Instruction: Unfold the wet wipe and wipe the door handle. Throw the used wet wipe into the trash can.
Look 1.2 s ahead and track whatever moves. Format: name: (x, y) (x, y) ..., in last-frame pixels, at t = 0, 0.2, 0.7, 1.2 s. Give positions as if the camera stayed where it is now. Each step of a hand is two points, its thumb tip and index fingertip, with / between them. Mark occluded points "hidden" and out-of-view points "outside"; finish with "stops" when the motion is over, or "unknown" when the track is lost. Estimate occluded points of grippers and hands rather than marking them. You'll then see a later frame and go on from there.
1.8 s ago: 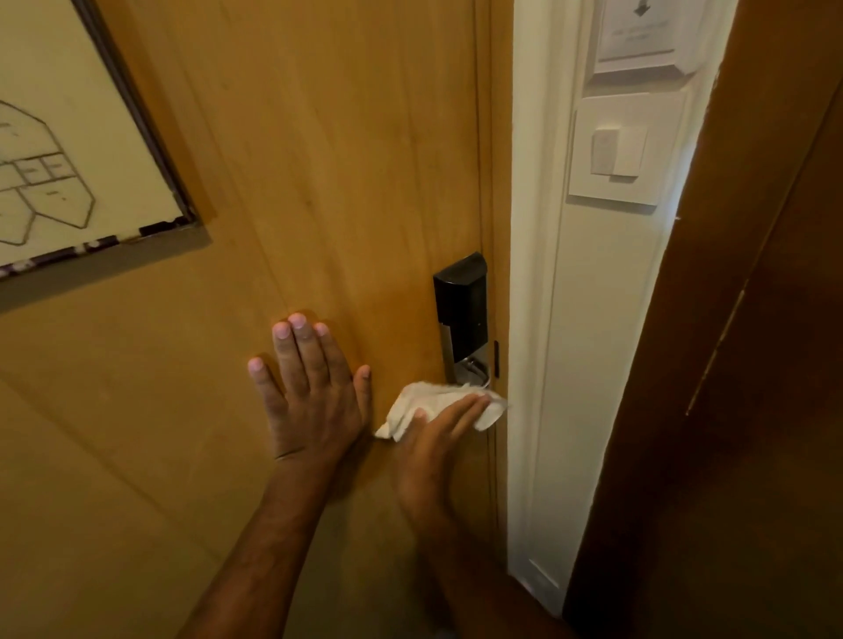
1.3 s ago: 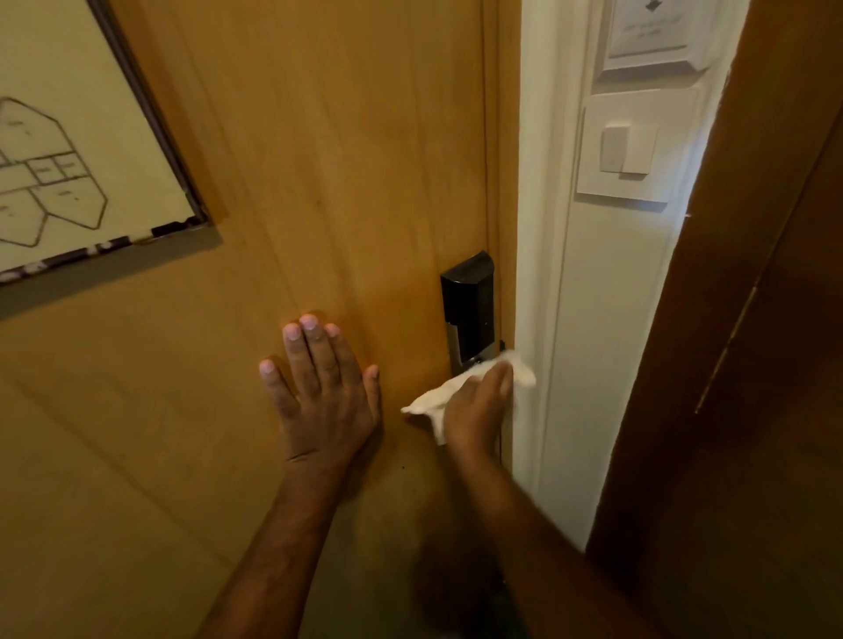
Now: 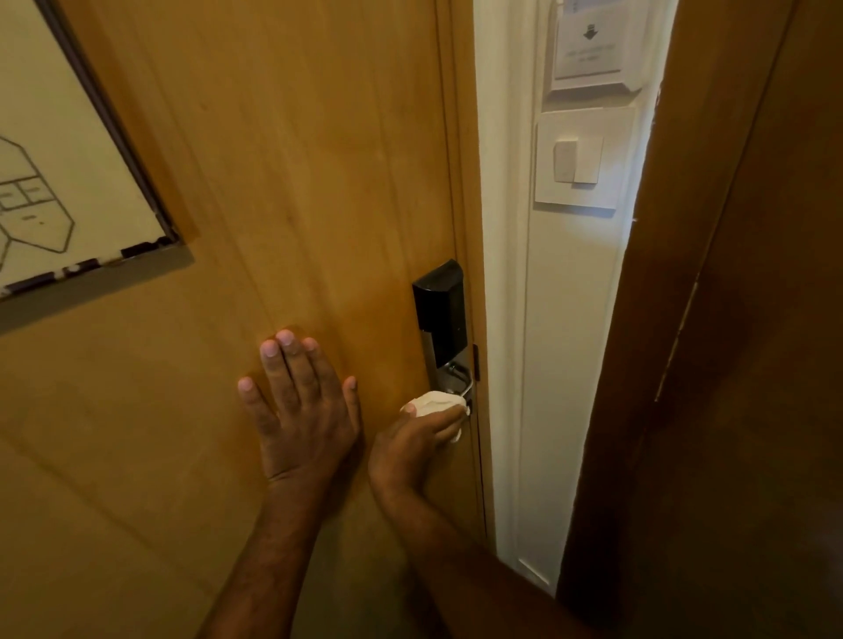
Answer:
white wet wipe: (437, 407) (448, 387) (677, 406) outside
left hand: (346, 375)/(297, 338) (347, 375)/(297, 337) (514, 404)/(470, 354) outside
right hand: (417, 402)/(458, 396) (498, 357)/(493, 368) (696, 413)/(687, 388) outside

